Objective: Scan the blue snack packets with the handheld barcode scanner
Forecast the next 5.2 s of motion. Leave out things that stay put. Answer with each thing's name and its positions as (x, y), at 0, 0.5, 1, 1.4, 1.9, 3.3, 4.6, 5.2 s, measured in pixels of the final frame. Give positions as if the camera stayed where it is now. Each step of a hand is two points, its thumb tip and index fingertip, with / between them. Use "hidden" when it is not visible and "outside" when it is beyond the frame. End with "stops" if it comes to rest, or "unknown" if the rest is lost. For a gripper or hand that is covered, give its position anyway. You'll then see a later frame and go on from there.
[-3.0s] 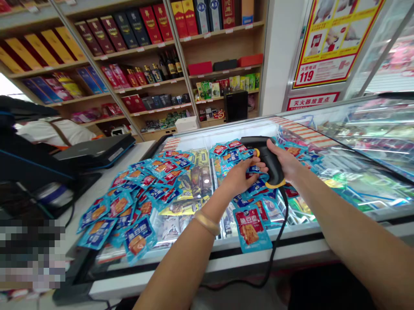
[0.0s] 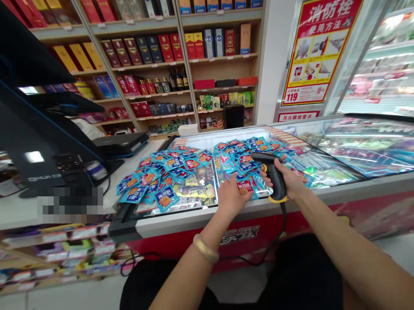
black and yellow barcode scanner: (274, 174) (269, 179) (255, 186) (254, 189) (254, 190) (265, 176) (277, 178) (276, 180)
blue snack packet with red label: (245, 187) (218, 169) (217, 177) (214, 177) (214, 176) hidden hidden hidden
left hand: (251, 193)/(237, 175) (225, 177)/(216, 168) (210, 169)/(219, 172) (207, 172)/(217, 170) (207, 172)/(219, 170) (206, 171)/(199, 158) unknown
right hand: (271, 159)/(265, 168) (266, 164)/(262, 175) (248, 170)/(244, 180) (244, 175)/(243, 187) (243, 174)/(243, 187) (261, 160)/(256, 171) (272, 162)/(264, 170) (271, 165)/(265, 173)

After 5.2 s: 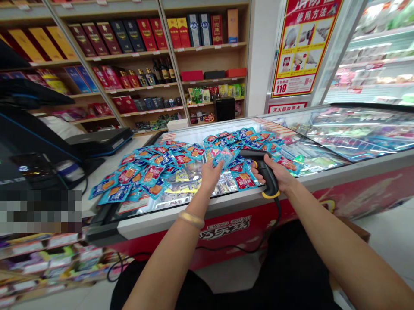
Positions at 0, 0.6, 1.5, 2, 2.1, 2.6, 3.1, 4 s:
black and yellow barcode scanner: (265, 170) (237, 173) (258, 165) (273, 167) (274, 167) (273, 170) (261, 173) (209, 174)
blue snack packet: (222, 158) (166, 162) hidden hidden hidden hidden hidden hidden
blue snack packet with red label: (243, 182) (243, 182) (243, 182) (251, 180) (250, 180) (229, 167) (227, 165) (152, 162)
left hand: (224, 160)/(224, 158) (168, 162)/(172, 153) (232, 174)/(230, 160) (250, 182)/(250, 175) (246, 180)/(249, 174) (228, 170)/(224, 160) (226, 165)/(220, 159) (162, 162)/(159, 154)
right hand: (260, 154)/(254, 164) (233, 155)/(226, 166) (255, 149)/(249, 159) (270, 151)/(261, 160) (270, 152)/(261, 160) (268, 153)/(260, 162) (255, 156)/(249, 169) (204, 157)/(199, 168)

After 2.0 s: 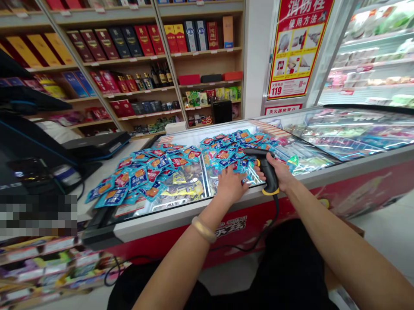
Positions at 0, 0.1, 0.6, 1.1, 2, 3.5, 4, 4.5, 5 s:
black and yellow barcode scanner: (267, 168) (267, 168) (266, 170) (254, 174) (205, 176) (253, 165) (252, 167) (249, 169) (242, 169)
blue snack packet with red label: (243, 181) (241, 180) (221, 169) (219, 167) (147, 165) hidden hidden hidden hidden
blue snack packet: hidden hidden hidden hidden hidden (217, 157) (214, 155) (219, 157) (208, 155)
left hand: (245, 183)/(245, 176) (241, 181)/(244, 175) (224, 172)/(220, 162) (221, 166)/(216, 161) (158, 165)/(155, 157) (216, 157)/(221, 163) (216, 156)/(210, 157) (221, 161)/(217, 157) (211, 158)/(209, 152)
right hand: (263, 153)/(255, 162) (263, 153)/(255, 161) (261, 154)/(254, 163) (249, 157)/(243, 170) (199, 159)/(194, 170) (252, 150)/(245, 159) (249, 150)/(241, 160) (247, 151)/(239, 163) (239, 152)/(234, 163)

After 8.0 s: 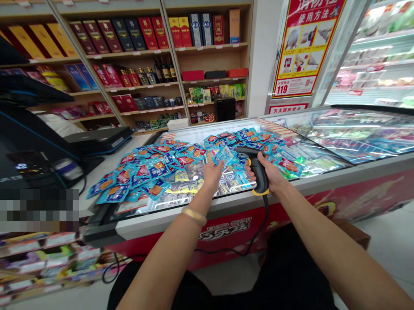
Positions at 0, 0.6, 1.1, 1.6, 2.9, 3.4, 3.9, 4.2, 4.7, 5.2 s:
black and yellow barcode scanner: (257, 168) (206, 173) (225, 168) (256, 162) (252, 164) (245, 163) (212, 165) (224, 161) (256, 142) (255, 145)
blue snack packet with red label: (223, 157) (157, 163) hidden hidden hidden hidden hidden hidden hidden hidden
blue snack packet: hidden hidden hidden (230, 157) (224, 152) (212, 144) (158, 161) hidden hidden hidden
left hand: (224, 160)/(223, 163) (168, 165)/(166, 159) (191, 162)/(187, 149) (232, 161)/(225, 151) (222, 157)/(223, 152) (210, 148)/(210, 144) (167, 162)/(165, 157) (185, 155)/(182, 146) (238, 153)/(234, 146) (233, 155)/(235, 152)
right hand: (254, 150)/(247, 161) (203, 155)/(198, 168) (222, 151)/(218, 163) (256, 146)/(251, 156) (250, 148)/(246, 160) (242, 145)/(238, 158) (207, 148)/(203, 162) (221, 144)/(217, 157) (256, 127)/(250, 137) (255, 128)/(248, 140)

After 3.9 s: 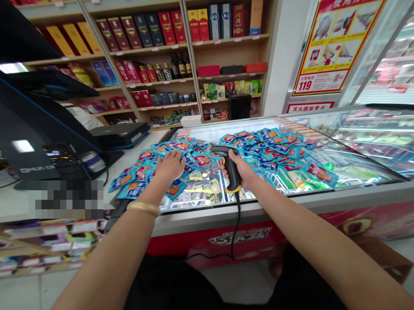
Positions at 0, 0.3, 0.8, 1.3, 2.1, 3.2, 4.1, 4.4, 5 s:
black and yellow barcode scanner: (231, 166) (245, 163) (281, 143) (281, 147) (280, 149) (233, 155) (267, 141) (268, 140) (262, 150)
blue snack packet: hidden hidden hidden (251, 154) (244, 143) (184, 144) hidden hidden hidden
blue snack packet: hidden hidden hidden hidden hidden hidden (251, 159) (242, 151) (231, 146)
left hand: (183, 159)/(181, 154) (202, 153)/(198, 143) (257, 155)/(252, 146) (252, 156)/(253, 152) (244, 143)/(238, 142) (192, 149)/(193, 144) (248, 166)/(251, 162) (242, 150)/(241, 151) (235, 148)/(230, 144)
right hand: (227, 148)/(222, 162) (242, 144)/(237, 158) (282, 127)/(274, 138) (282, 128)/(272, 141) (278, 133)/(270, 146) (230, 138)/(225, 150) (266, 125)/(257, 135) (269, 123)/(260, 134) (255, 134)/(251, 145)

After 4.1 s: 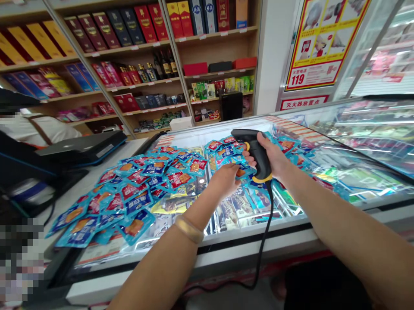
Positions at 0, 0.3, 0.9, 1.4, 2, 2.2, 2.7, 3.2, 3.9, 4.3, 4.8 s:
black and yellow barcode scanner: (259, 152) (260, 152) (252, 164) (252, 161) (199, 175) (205, 173) (256, 150) (256, 148) (256, 149) (250, 157) (250, 157)
blue snack packet: (242, 172) (230, 164) (217, 157) (217, 154) (146, 170) hidden hidden hidden hidden hidden hidden
blue snack packet: hidden hidden hidden hidden hidden hidden hidden (227, 152) (214, 149) stops
left hand: (239, 181)/(242, 175) (230, 163)/(229, 163) (222, 160)/(216, 155) (218, 159)/(218, 152) (155, 174)/(156, 165) (157, 169)/(155, 159) (221, 144)/(215, 137) (231, 152)/(230, 146) (217, 146)/(219, 145) (210, 145)/(206, 149) (214, 146)/(212, 149)
right hand: (256, 132)/(245, 145) (259, 129)/(249, 144) (243, 143)/(239, 158) (246, 141)/(240, 156) (193, 156)/(188, 172) (200, 154)/(194, 169) (256, 132)/(246, 143) (256, 128)/(247, 140) (257, 129)/(248, 141) (245, 137)/(240, 152) (245, 137)/(240, 152)

